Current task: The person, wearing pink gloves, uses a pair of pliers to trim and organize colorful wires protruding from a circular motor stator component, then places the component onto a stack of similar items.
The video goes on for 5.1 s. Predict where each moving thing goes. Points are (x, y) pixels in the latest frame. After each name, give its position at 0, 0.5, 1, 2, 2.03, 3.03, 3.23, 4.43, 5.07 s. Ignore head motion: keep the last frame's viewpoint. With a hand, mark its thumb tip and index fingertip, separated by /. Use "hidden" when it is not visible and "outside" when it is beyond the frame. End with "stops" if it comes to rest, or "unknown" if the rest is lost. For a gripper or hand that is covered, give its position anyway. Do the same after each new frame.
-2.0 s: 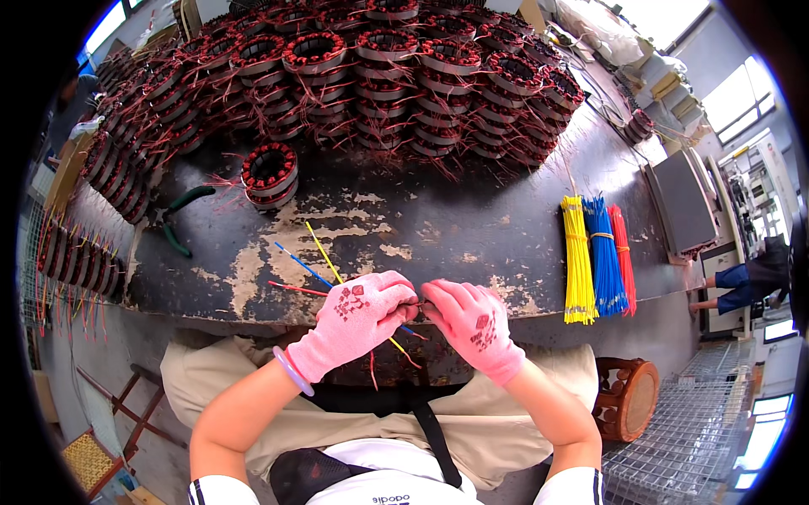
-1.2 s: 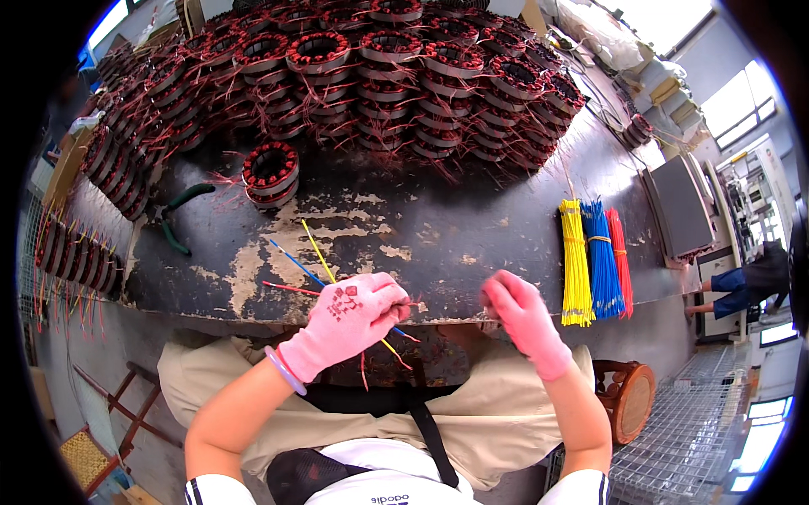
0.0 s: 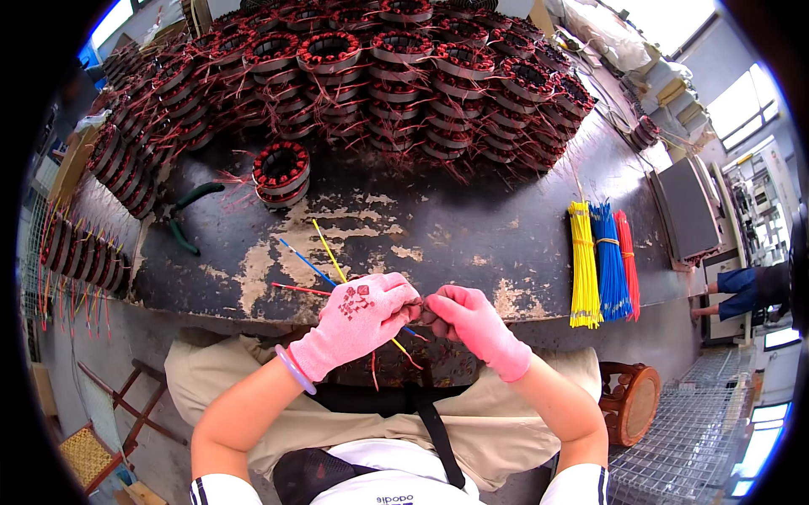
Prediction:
motor stator with yellow, blue and red leads: (380, 316) (380, 318) (363, 317) hidden hidden (347, 277) (349, 276) (343, 273) (338, 271)
green-handled cutting pliers: (180, 213) (180, 213) (180, 213) (178, 198) (169, 203) (435, 317) (435, 313) (433, 306) (446, 303)
left hand: (409, 315)/(410, 307) (406, 311)/(410, 299) (365, 354)/(391, 282) (415, 307)/(414, 274) (412, 312)/(408, 278) (352, 319)/(367, 252) (353, 319)/(368, 252) (349, 311)/(349, 243) (355, 310)/(332, 242)
right hand: (430, 306)/(429, 311) (432, 312)/(416, 292) (436, 310)/(413, 295) (190, 221)/(210, 199) (184, 220)/(207, 205) (439, 316)/(414, 328) (439, 311)/(415, 326) (443, 311)/(422, 326) (454, 303)/(428, 320)

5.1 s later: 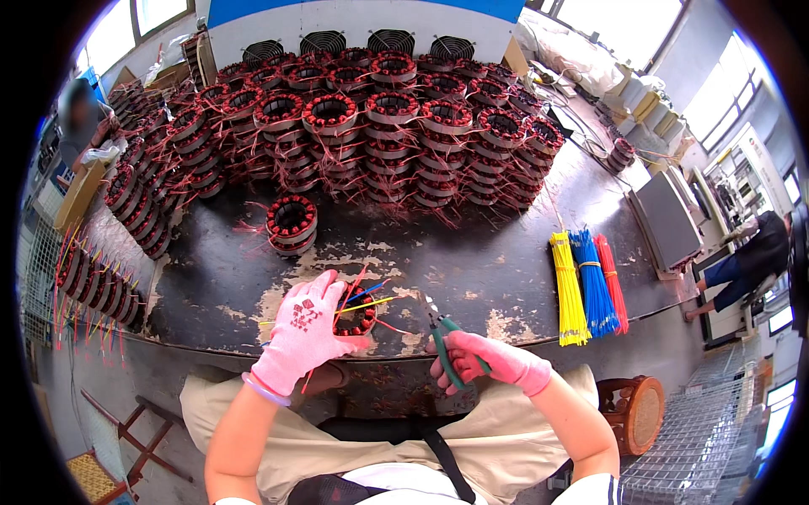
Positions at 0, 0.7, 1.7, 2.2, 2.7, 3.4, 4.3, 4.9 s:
motor stator with yellow, blue and red leads: (346, 311) (348, 313) (345, 311) (349, 309) (296, 316) (277, 318) stops
green-handled cutting pliers: (444, 333) (430, 333) (435, 338) (430, 327) (439, 288) (452, 296) (474, 275) (202, 241)
left hand: (363, 345)/(340, 285) (358, 345)/(342, 285) (371, 333)/(330, 295) (374, 334)/(333, 296) (318, 345)/(287, 299) (296, 343)/(264, 296) (293, 342)/(263, 299) (301, 348)/(265, 301)
right hand: (451, 334)/(429, 351) (437, 335)/(421, 356) (443, 329)/(425, 356) (433, 322)/(424, 342) (459, 293)/(460, 293) (464, 321)/(478, 292) (496, 288)/(496, 281) (223, 254)/(233, 268)

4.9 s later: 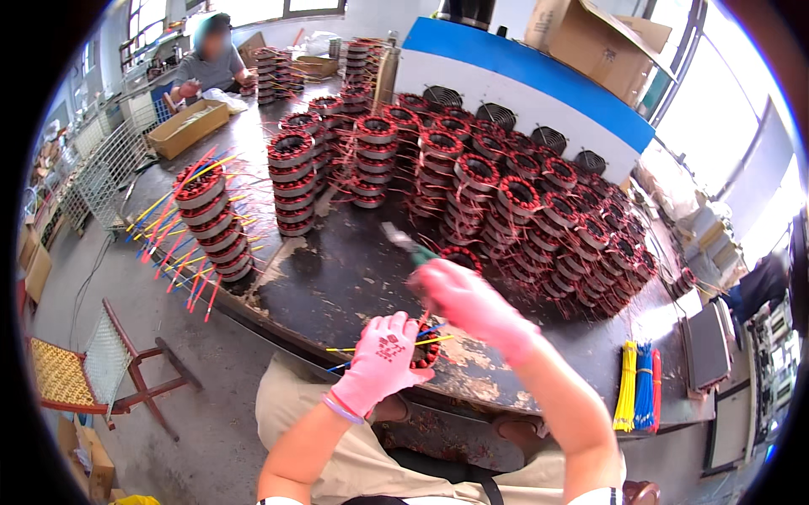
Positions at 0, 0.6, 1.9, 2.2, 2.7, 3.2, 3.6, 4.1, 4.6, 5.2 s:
motor stator with yellow, blue and red leads: (415, 345) (424, 344) (186, 144) (209, 152) (208, 155) (208, 153) (204, 154) (201, 159) (204, 158) (202, 165)
green-handled cutting pliers: (416, 251) (367, 246) stops
left hand: (428, 376)/(410, 323) (433, 376)/(418, 324) (207, 167)/(181, 128) (222, 168)/(201, 134) (222, 167)/(201, 140) (221, 171)/(201, 141) (222, 172)/(200, 141) (217, 175)/(197, 144) (216, 181)/(197, 141) (250, 262)/(238, 246)
right hand: (422, 271)/(413, 284) (468, 340)/(461, 317) (501, 384)/(503, 354) stops

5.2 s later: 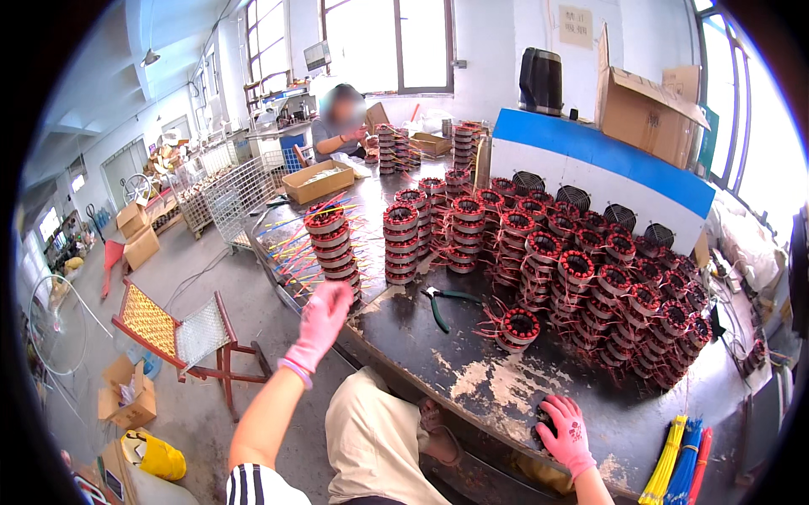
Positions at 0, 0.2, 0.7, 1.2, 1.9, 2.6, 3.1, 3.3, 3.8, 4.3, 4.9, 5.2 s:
motor stator with yellow, blue and red leads: (325, 220) (325, 220) (323, 215) (317, 202) (333, 183) (373, 162) (396, 152) (401, 151) (406, 152) (411, 151) (407, 131) hidden
stack of stators with colored leads: (338, 261) (347, 258) (339, 259) (334, 245) (343, 223) (381, 193) (401, 180) (405, 179) (409, 177) (414, 175) (407, 159) (407, 159)
left hand: (350, 292)/(343, 279) (358, 298)/(348, 292) (363, 294)/(327, 292) (356, 282)/(329, 275) (361, 259)/(339, 252) (390, 224)/(371, 215) (408, 209)/(389, 200) (411, 208)/(394, 198) (412, 208)/(397, 197) (414, 205)/(402, 195) (294, 244)/(295, 242) (444, 389)/(443, 369)
right hand: (540, 428)/(546, 405) (543, 424)/(548, 403) (544, 427)/(547, 407) (441, 425)/(434, 405) (371, 353)/(372, 322) (377, 357)/(372, 335) (386, 350)/(381, 335) (380, 366)/(380, 338) (375, 380)/(372, 357) (385, 357)/(382, 341) (365, 347)/(358, 330) (372, 321)/(367, 316)

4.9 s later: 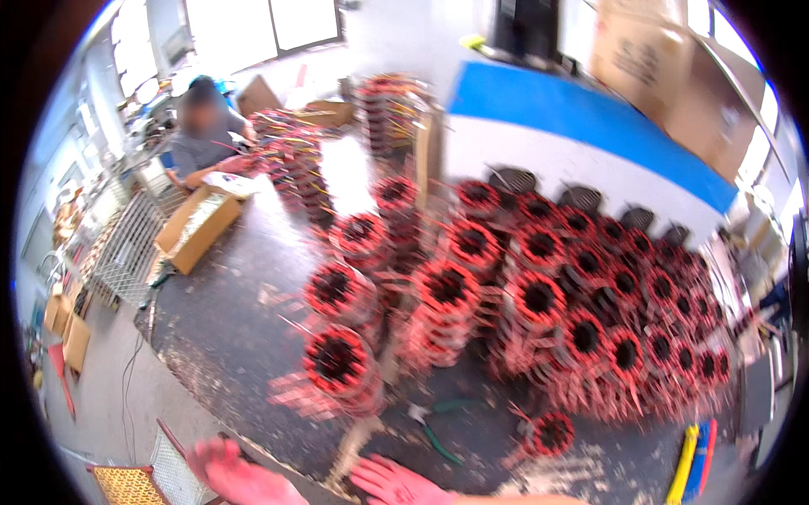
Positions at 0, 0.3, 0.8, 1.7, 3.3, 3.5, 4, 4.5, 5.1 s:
motor stator with red windings: (550, 433) (550, 433) (543, 428) outside (560, 498) (551, 503) (579, 495) stops
left hand: (214, 463)/(209, 437) outside (496, 484)/(493, 473) outside/(529, 498) (555, 502)/(561, 493) outside/(552, 502) outside/(578, 498) outside/(584, 491) (575, 503)/(588, 487)
right hand: (369, 502)/(347, 479) (361, 476)/(349, 466) (540, 452)/(539, 429) (527, 472)/(524, 453) (632, 447)/(636, 429) (646, 470)/(651, 461) (678, 487)/(681, 489) (680, 486)/(682, 487) (696, 498)/(692, 500)

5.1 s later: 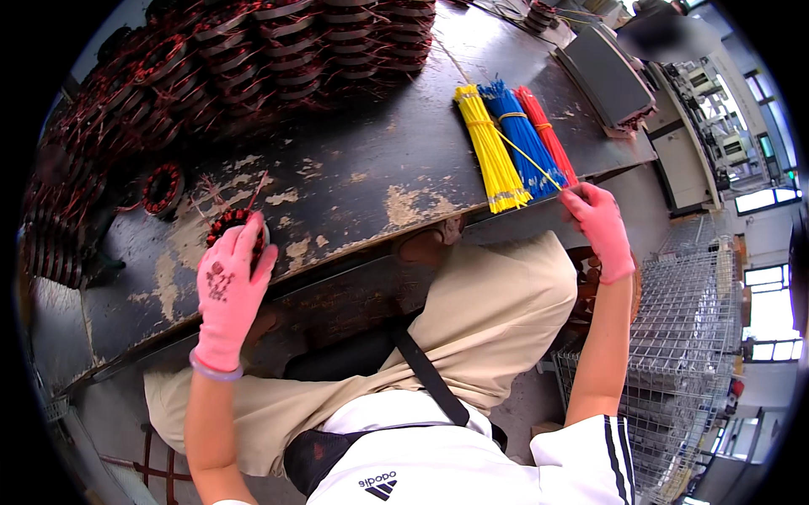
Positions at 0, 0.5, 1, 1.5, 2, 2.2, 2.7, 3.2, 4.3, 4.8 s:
motor stator with red windings: (238, 239) (269, 227) (270, 242) (268, 265) (276, 264) (275, 263) (278, 263) (276, 267) (289, 263) (289, 263)
single yellow lead wire: (528, 159) (260, 268) (246, 254) (248, 251) (248, 258) (251, 259) (256, 259) (254, 266) stops
left hand: (268, 248)/(258, 215) (301, 286)/(312, 257) (266, 222)/(263, 207) (272, 228)/(272, 214) (284, 221)/(282, 208) (283, 226)/(282, 208) (291, 228)/(292, 209) (298, 240)/(302, 224) (310, 243)/(310, 232) (313, 246)/(312, 235)
right hand: (566, 193)/(562, 199) (361, 283)/(363, 288) (311, 228)/(309, 208) (317, 225)/(320, 226) (300, 229)/(298, 232) (294, 232)/(301, 235) (310, 219)/(315, 225) (335, 231)/(330, 222) (331, 235)/(323, 220) (327, 233)/(329, 229)

